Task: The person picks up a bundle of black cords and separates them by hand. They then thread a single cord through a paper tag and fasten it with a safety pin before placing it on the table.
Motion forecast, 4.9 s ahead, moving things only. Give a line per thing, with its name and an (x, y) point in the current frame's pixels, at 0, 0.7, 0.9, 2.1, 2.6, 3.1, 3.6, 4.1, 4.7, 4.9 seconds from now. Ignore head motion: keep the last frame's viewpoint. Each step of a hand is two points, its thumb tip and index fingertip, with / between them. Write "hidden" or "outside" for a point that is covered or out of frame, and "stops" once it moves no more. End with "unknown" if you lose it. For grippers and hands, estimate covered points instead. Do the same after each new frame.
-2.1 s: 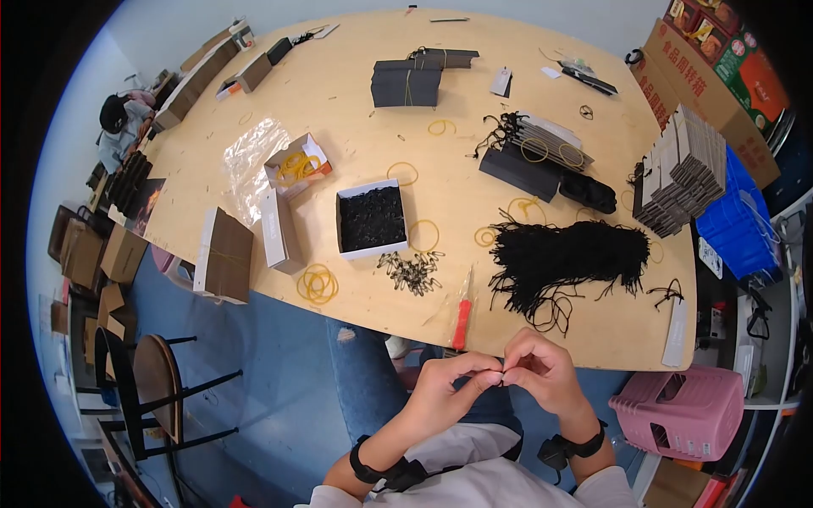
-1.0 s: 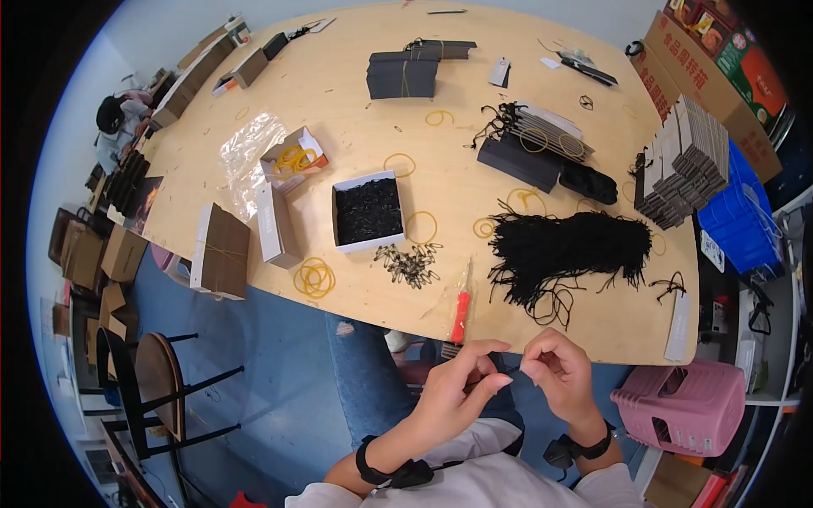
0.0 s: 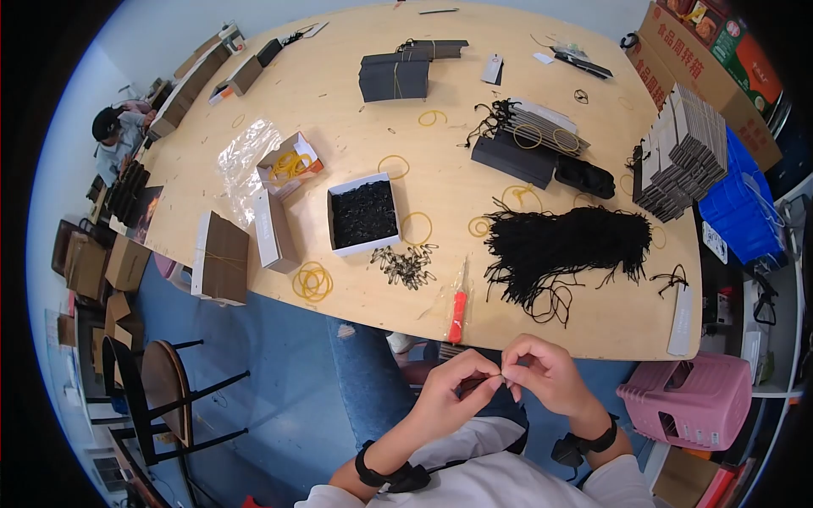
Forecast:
single black cord: (500, 377) (496, 379) (494, 378) (489, 370) (483, 366) (489, 369) (493, 375) (498, 378) (499, 403) (485, 395)
left hand: (498, 383)/(501, 376) (488, 379)/(494, 381) (488, 381)/(494, 374) (481, 371)/(485, 367) (477, 367)/(483, 367) (482, 371)/(481, 372) (482, 378)/(487, 370) (486, 380)/(492, 375) (483, 396)/(472, 376) (462, 402)/(465, 389)
right hand: (505, 370)/(506, 368) (498, 373)/(502, 368) (498, 373)/(500, 364) (494, 371)/(501, 364) (498, 371)/(493, 359) (505, 378)/(500, 366) (508, 375)/(505, 370) (492, 399)/(488, 365) (505, 401)/(514, 400) (507, 395)/(511, 393)

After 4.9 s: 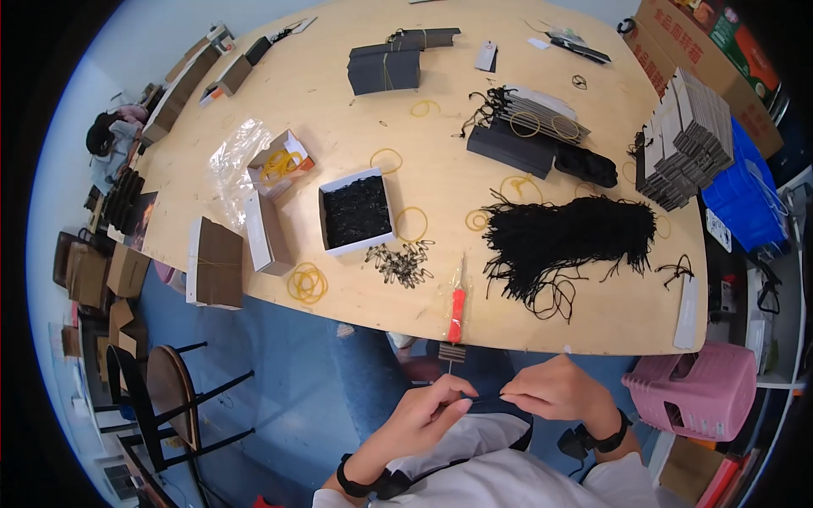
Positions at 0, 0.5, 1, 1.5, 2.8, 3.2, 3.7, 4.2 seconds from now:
single black cord: (486, 396) (511, 370) (498, 366) (494, 376) (455, 396) (454, 391) (454, 393) (454, 380)
gray paper tag: hidden (452, 360) (451, 359) (449, 383) (452, 379) (455, 365) stops
left hand: (463, 404)/(465, 391) (437, 387)/(437, 379) (435, 366)/(442, 361) (443, 380)/(441, 376) (441, 378)/(444, 371) (442, 363)/(441, 356) stops
right hand: (509, 396)/(513, 394) (533, 369)/(538, 368) (539, 373)/(546, 375) (528, 371)/(537, 369) (455, 408)/(463, 402) (455, 406)/(468, 404) (458, 412)/(469, 413) (454, 394)/(462, 392)

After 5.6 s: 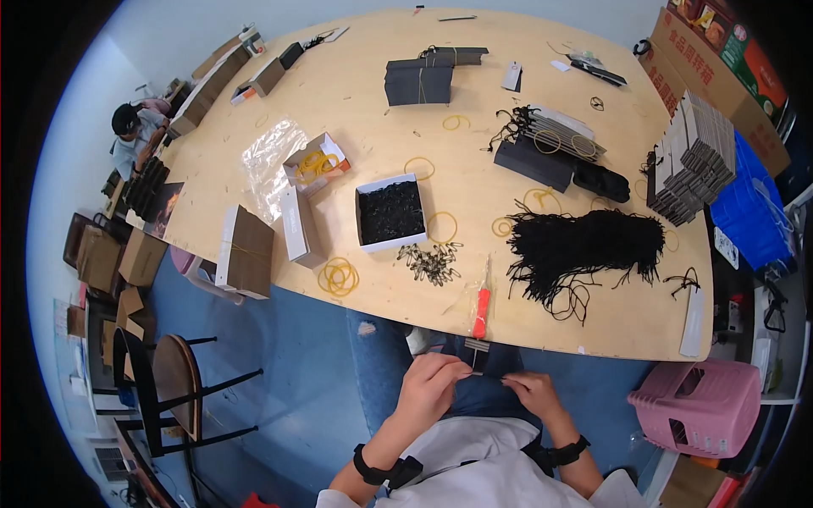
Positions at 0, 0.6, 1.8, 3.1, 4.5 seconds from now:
single black cord: (492, 377) (485, 389) (514, 419) (508, 403) (503, 394)
gray paper tag: (474, 373) (472, 393) hidden (508, 417) (517, 417)
left hand: (458, 374)/(466, 368) (465, 384)/(465, 380) (498, 426)/(510, 415) (497, 412)/(499, 387) (478, 378)/(477, 365)
right hand: (509, 382)/(506, 377) (507, 385)/(510, 380) (496, 433)/(500, 406) (517, 432)/(514, 415) (515, 425)/(514, 389)

